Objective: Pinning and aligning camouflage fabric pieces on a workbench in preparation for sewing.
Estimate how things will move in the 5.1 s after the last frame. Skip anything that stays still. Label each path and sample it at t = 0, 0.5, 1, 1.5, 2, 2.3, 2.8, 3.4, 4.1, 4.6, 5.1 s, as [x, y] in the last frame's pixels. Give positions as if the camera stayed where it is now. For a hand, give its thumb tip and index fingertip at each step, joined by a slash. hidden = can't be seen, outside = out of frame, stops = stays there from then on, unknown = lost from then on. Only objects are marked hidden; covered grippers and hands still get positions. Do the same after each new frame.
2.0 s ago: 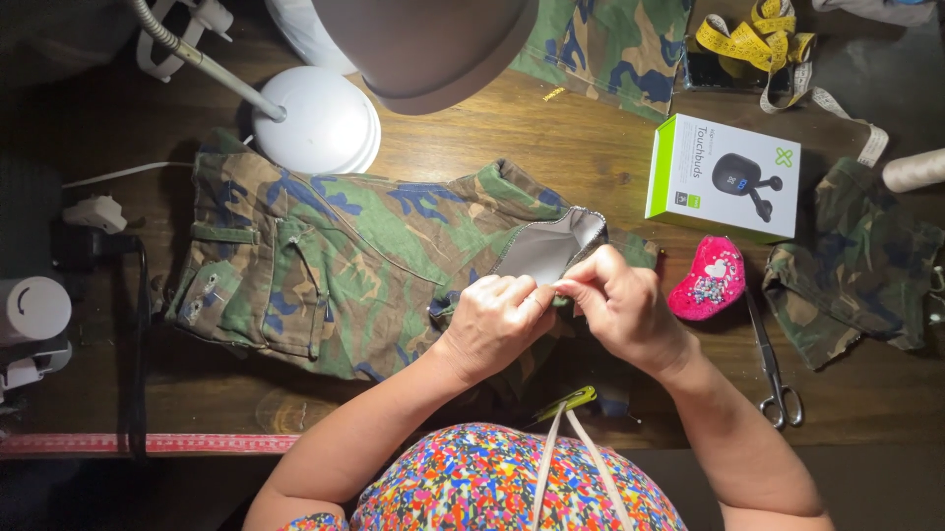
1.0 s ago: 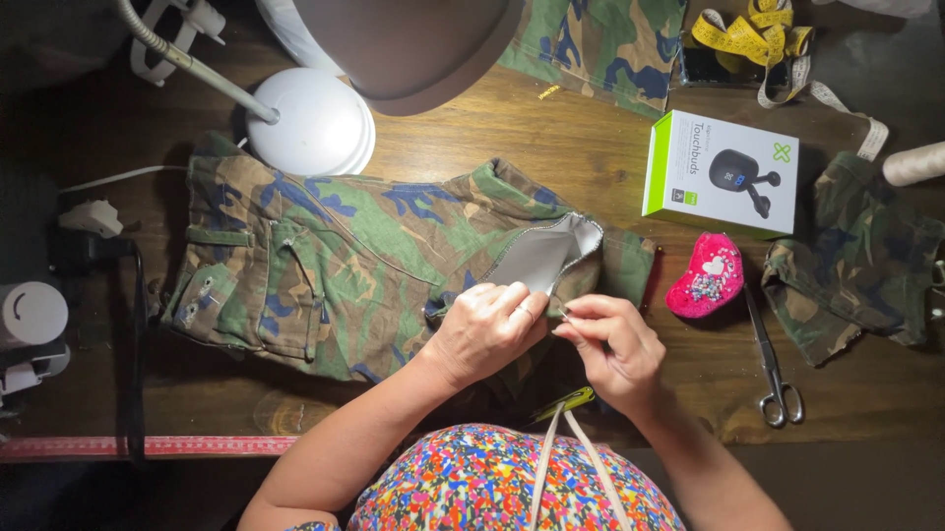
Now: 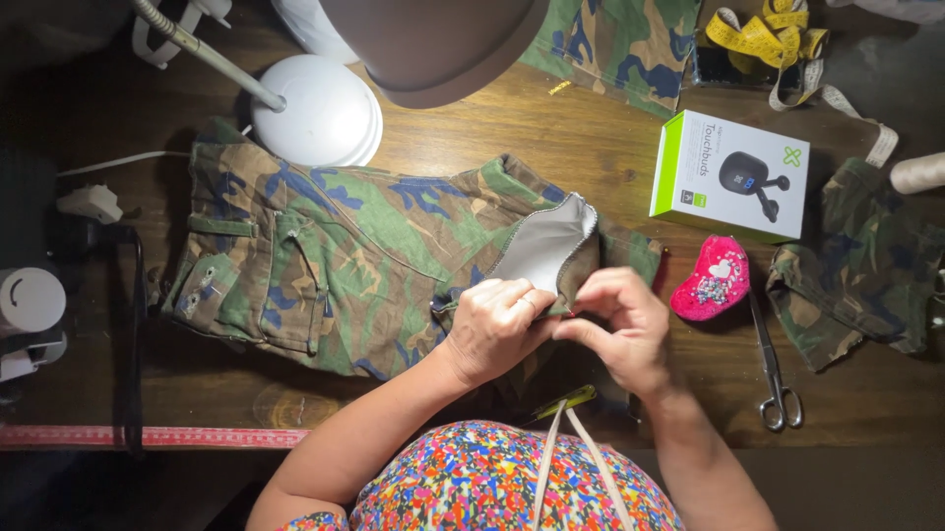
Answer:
camouflage cargo shorts: [396, 268] [405, 271] [408, 275] [439, 280] [463, 287] [463, 290] [465, 285] [443, 289] [421, 298] [452, 327] [468, 300]
left hand: [569, 320]/[550, 302] [558, 306]/[544, 300] [615, 317]/[601, 295] [704, 419]/[701, 412] [485, 294]/[484, 229] [470, 375]/[490, 286] [265, 313]/[270, 277] [157, 311]/[171, 279] [214, 310]/[198, 334] [264, 314]/[242, 266] [529, 216]/[491, 187]
right hand: [557, 322]/[580, 297] [591, 274]/[591, 267] [608, 252]/[612, 243] [711, 368]/[702, 347] [625, 385]/[651, 376] [645, 379]/[665, 372] [640, 394]/[666, 393] [645, 365]/[685, 364] [641, 397]/[675, 398] [628, 412]/[654, 402] [627, 416]/[649, 407]

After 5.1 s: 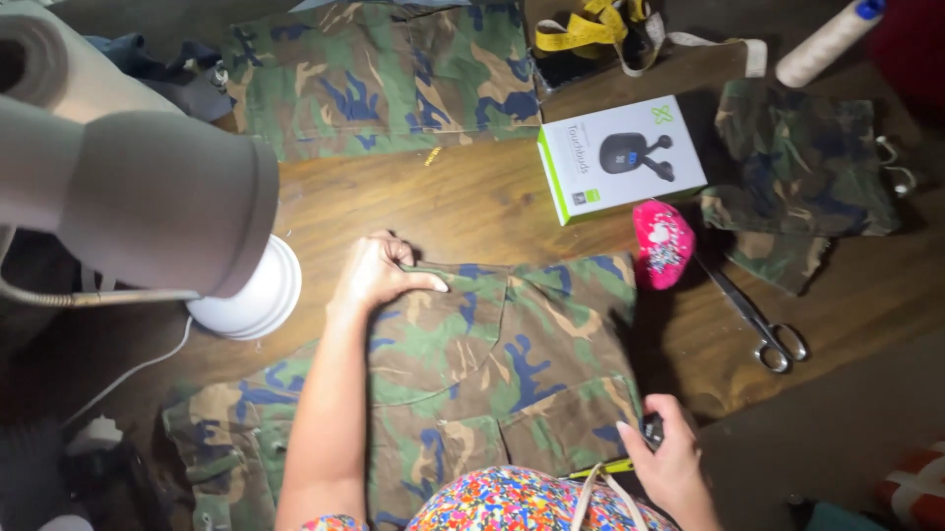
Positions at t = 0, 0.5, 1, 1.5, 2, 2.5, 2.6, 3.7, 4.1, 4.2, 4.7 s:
camouflage cargo shorts: [413, 391] [416, 378] [419, 372] [420, 362] [420, 366] [418, 369] [417, 370] [399, 366] [418, 355] [420, 347] [447, 334]
left hand: [444, 286]/[399, 277] [440, 279]/[409, 274] [435, 278]/[405, 272] [446, 270]/[431, 268] [442, 274]/[432, 270] [440, 274]/[428, 270] [439, 274]/[427, 270] [606, 327]/[601, 259] [594, 277]/[594, 245] [598, 272]/[602, 250] [565, 274]/[574, 269]
right hand: [625, 428]/[643, 410] [575, 272]/[583, 253] [604, 266]/[608, 263] [634, 263]/[605, 251] [632, 281]/[618, 249] [629, 286]/[613, 254] [624, 286]/[602, 253] [624, 249]/[619, 240] [594, 315]/[622, 283] [597, 317]/[621, 286] [606, 318]/[598, 310]

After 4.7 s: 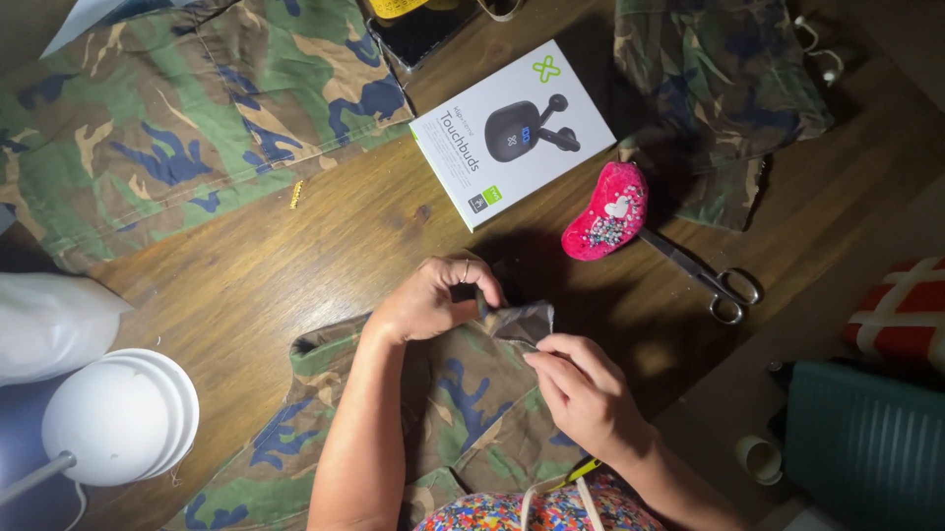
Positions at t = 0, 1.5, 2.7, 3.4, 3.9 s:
camouflage cargo shorts: [362, 450] outside [347, 485] [354, 468] [342, 470]
left hand: [490, 304]/[497, 301] outside [536, 405]/[547, 327] [528, 390]/[524, 350] [521, 382]/[517, 339]
right hand: [544, 358]/[532, 353] [578, 388]/[550, 349] [590, 393]/[611, 367] [592, 384]/[593, 363] [601, 380]/[602, 340]

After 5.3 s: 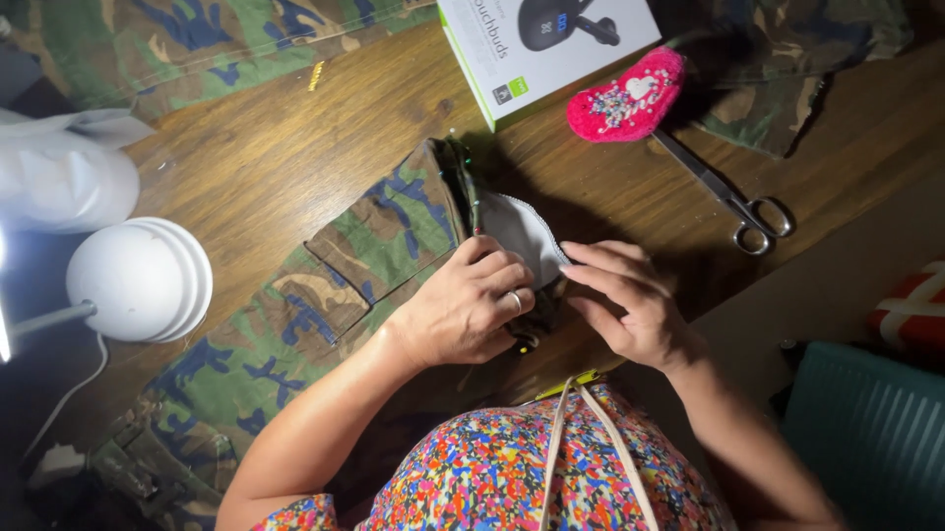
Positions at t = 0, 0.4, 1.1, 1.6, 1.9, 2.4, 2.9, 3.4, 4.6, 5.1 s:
camouflage cargo shorts: [317, 347] [283, 387] [292, 384] [282, 398] [281, 410] [290, 414] [296, 421] [327, 382] [355, 353] [358, 345]
left hand: [522, 334]/[527, 305] [489, 343]/[472, 326] [542, 329]/[518, 316] [506, 366]/[497, 354] [445, 386]/[447, 371] [474, 372]/[457, 370] [495, 377]/[475, 374] [603, 297]/[598, 296] [473, 183]/[484, 176] [519, 199]/[506, 195]
right hand: [572, 293]/[564, 269] [514, 278]/[520, 276] [535, 335]/[541, 321] [502, 267]/[471, 279] [476, 243]/[466, 247] [465, 248]/[448, 248] [452, 212]/[463, 217] [539, 213]/[520, 200] [569, 322]/[570, 318] [576, 301]/[595, 325]

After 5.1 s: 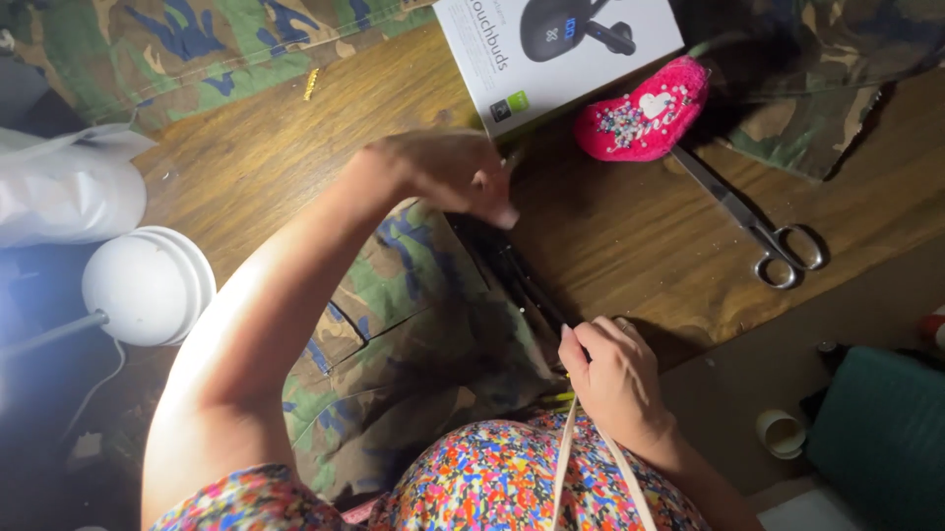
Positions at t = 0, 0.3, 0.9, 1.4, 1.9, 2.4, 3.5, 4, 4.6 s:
camouflage cargo shorts: [332, 376] [339, 375] [345, 379] [348, 372] [331, 386] [335, 389] [324, 403] stops
left hand: [503, 227]/[492, 220] [496, 235]/[489, 218] [543, 281]/[539, 282] [546, 297]/[537, 281] [580, 368]/[564, 341] [585, 375]/[568, 345] [463, 481]/[449, 438] [409, 496]/[406, 484] [563, 357]/[549, 331]
right hand: [564, 333]/[583, 358] [566, 331]/[584, 352] [571, 333]/[585, 345] [580, 369]/[591, 351] [582, 365]/[589, 350] [586, 367]/[590, 353] [573, 365]/[584, 352] [582, 358]/[595, 346] [571, 364]/[586, 348]

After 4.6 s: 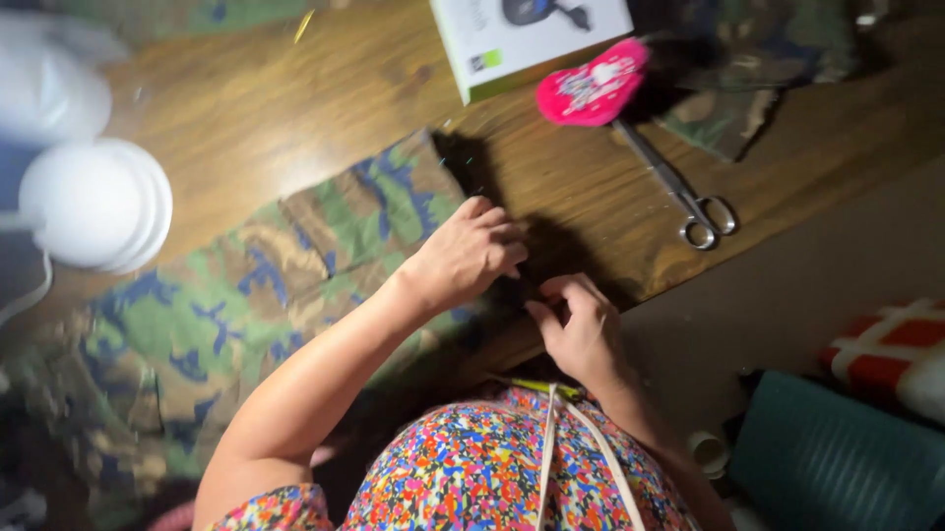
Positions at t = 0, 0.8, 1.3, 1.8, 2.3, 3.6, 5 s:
camouflage cargo shorts: [288, 317] [250, 313] [253, 303] [255, 296] [271, 293] [277, 278] [278, 282]
sewing pin: hidden hidden [605, 96] [555, 250] [533, 289] [517, 294] hidden
left hand: [525, 284]/[512, 263] [525, 289]/[507, 267] [491, 273]/[501, 269] [502, 273]/[493, 268] [526, 279]/[518, 268] [525, 295]/[522, 287] [514, 302]/[526, 285]
right hand: [530, 304]/[544, 290] [610, 97]/[618, 75] [609, 92]/[625, 70] [564, 246]/[573, 242] [534, 294]/[537, 288] [508, 299]/[523, 298] [536, 270]/[536, 279]

